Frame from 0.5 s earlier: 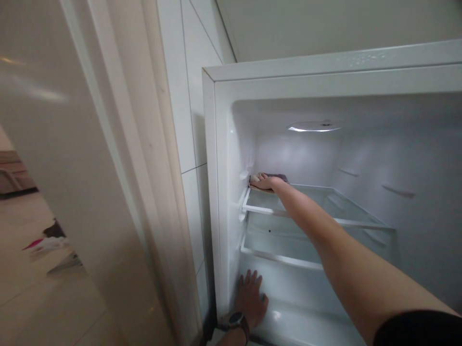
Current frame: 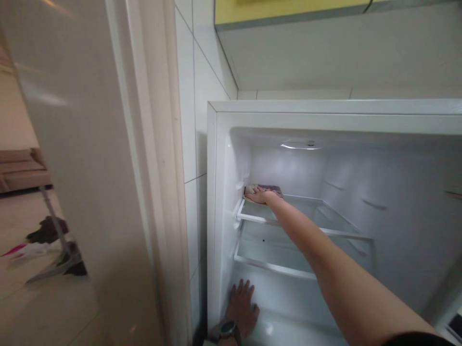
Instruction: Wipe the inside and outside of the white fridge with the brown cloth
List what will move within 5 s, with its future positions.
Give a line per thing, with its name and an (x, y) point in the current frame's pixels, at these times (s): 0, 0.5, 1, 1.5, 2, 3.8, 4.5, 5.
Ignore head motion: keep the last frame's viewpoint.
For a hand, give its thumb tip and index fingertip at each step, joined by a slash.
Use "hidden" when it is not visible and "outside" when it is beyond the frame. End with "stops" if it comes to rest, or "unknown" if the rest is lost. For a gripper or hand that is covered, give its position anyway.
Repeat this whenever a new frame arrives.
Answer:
brown cloth with cream trim: (263, 193) (261, 199) (277, 209) (299, 228) (280, 251) (279, 205) (257, 217) (326, 228)

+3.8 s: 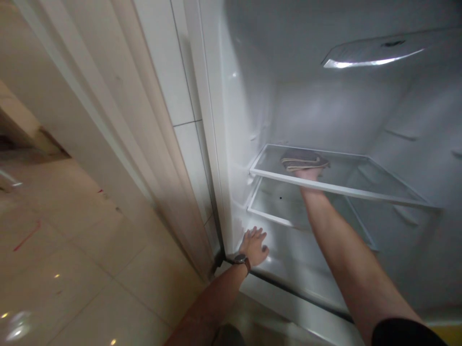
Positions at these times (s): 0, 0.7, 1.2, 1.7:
brown cloth with cream trim: (304, 161) (274, 174) (364, 190) (310, 189)
right hand: (314, 165)/(316, 156) (293, 166)/(276, 160) (400, 192)/(388, 178) (304, 192)/(300, 191)

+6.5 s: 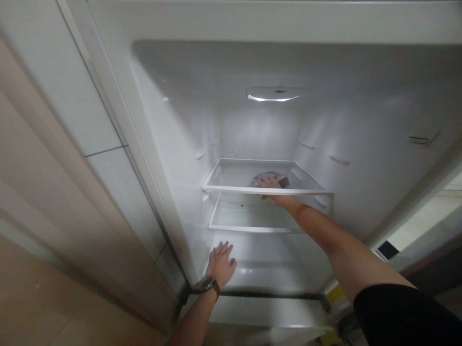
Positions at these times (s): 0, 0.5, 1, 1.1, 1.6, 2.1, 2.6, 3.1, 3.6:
brown cloth with cream trim: (271, 182) (303, 187) (315, 209) (314, 218) (281, 219) (261, 205) (254, 198) (254, 211) (252, 207)
right hand: (260, 188)/(257, 184) (287, 190)/(284, 191) (297, 223)/(293, 220) (293, 227)/(289, 222) (272, 231)/(266, 217) (250, 210)/(248, 202) (242, 201)/(241, 193) (247, 223)/(243, 210) (243, 214)/(239, 204)

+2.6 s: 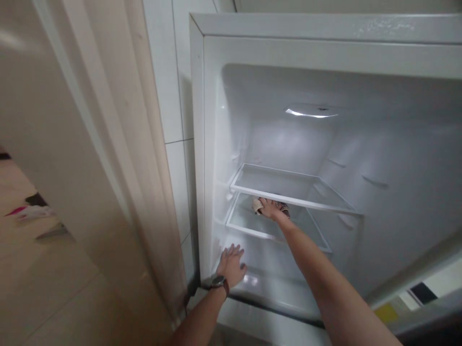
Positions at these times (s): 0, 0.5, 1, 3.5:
brown cloth with cream trim: (271, 207) (271, 219) (269, 214) (293, 287)
left hand: (243, 266)/(244, 250) (244, 264)/(244, 250) (244, 265)/(244, 250) (252, 274)/(254, 270)
right hand: (259, 207)/(258, 199) (263, 230)/(259, 216) (259, 220)/(256, 209) (309, 276)/(289, 259)

